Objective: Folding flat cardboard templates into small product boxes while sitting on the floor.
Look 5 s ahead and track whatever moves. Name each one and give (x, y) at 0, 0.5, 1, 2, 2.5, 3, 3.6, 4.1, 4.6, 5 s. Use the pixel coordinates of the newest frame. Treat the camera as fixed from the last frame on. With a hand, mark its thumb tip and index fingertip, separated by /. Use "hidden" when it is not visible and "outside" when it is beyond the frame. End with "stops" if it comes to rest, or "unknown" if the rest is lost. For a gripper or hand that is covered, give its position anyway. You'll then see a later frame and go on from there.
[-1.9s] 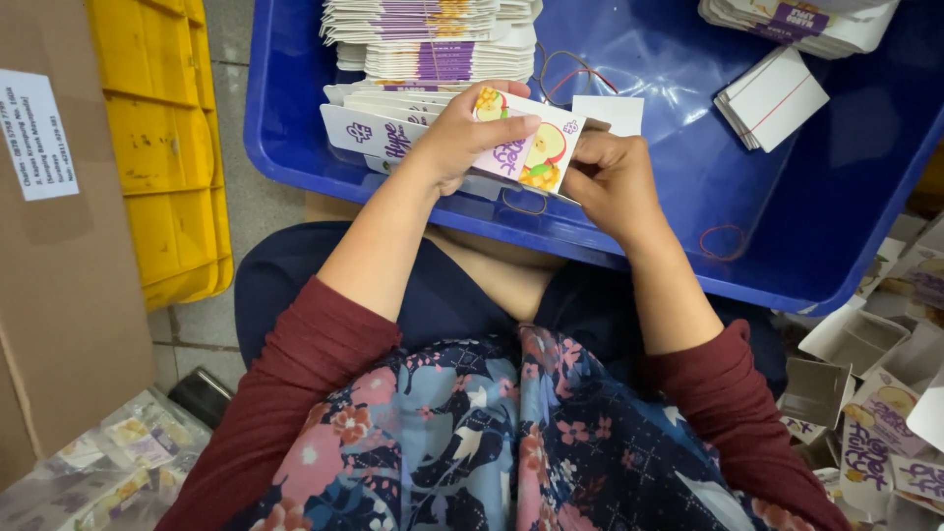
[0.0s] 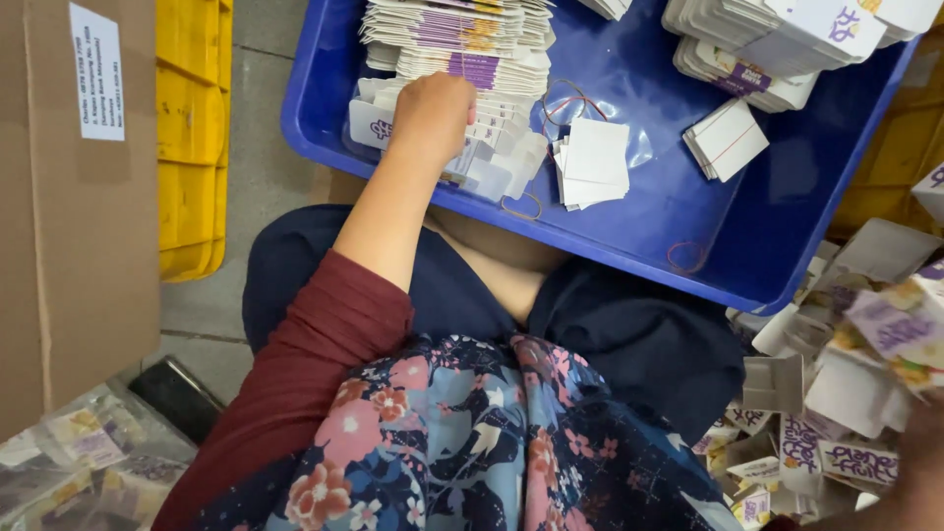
folded fruit-print product box: (903, 330) (822, 298) stops
white Hype Juice carton template: (440, 140) (534, 128) (555, 129) (569, 130) (565, 143) (559, 158) (557, 164) (553, 171) stops
left hand: (444, 124)/(465, 127) (512, 105)/(516, 72) (530, 115)/(529, 89) (552, 136)/(525, 45) (563, 152)/(564, 85) (559, 141)/(554, 112) (562, 171)/(565, 124) (552, 187)/(571, 138) (555, 184)/(572, 120) (550, 188)/(562, 89)
right hand: (901, 398)/(907, 387) (822, 334)/(858, 310) (536, 165)/(612, 109) (570, 149)/(616, 93) (574, 144)/(596, 100) (593, 137)/(587, 134) (622, 137)/(617, 134) (645, 140)/(659, 84) (599, 165)/(605, 118) (599, 166)/(597, 127)

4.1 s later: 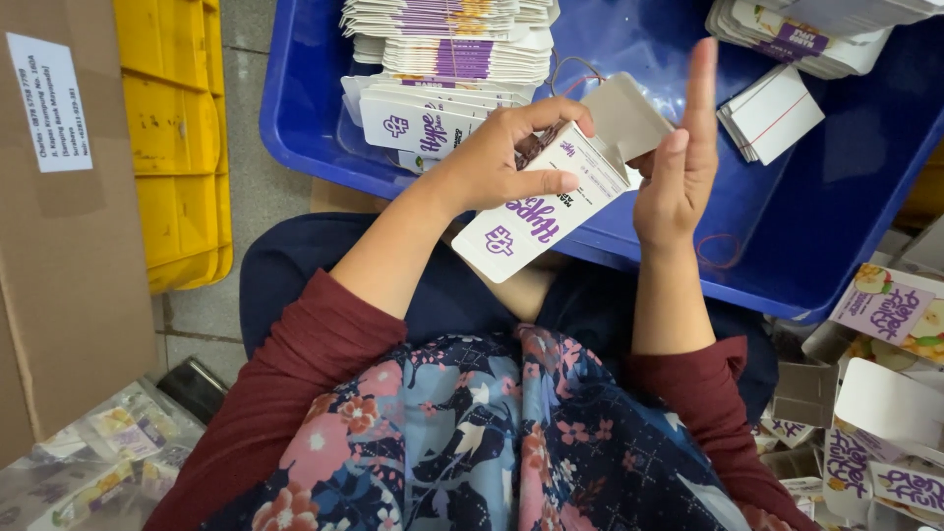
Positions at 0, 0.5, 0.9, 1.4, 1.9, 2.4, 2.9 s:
white Hype Juice carton template: (561, 180) (558, 178) (558, 177) (558, 178) (554, 179) (528, 113) (576, 167)
left hand: (567, 189)/(586, 136) (570, 187)/(586, 116) (564, 191)/(573, 81) (571, 186)/(590, 85) (570, 184)/(582, 87) (522, 80)/(508, 33) (530, 205)/(595, 117)
right hand: (675, 132)/(692, 63) (622, 161)/(627, 109) (622, 162)/(618, 119) (591, 174)/(596, 123) (579, 165)/(581, 131) (624, 195)/(683, 71) (632, 161)/(603, 143)

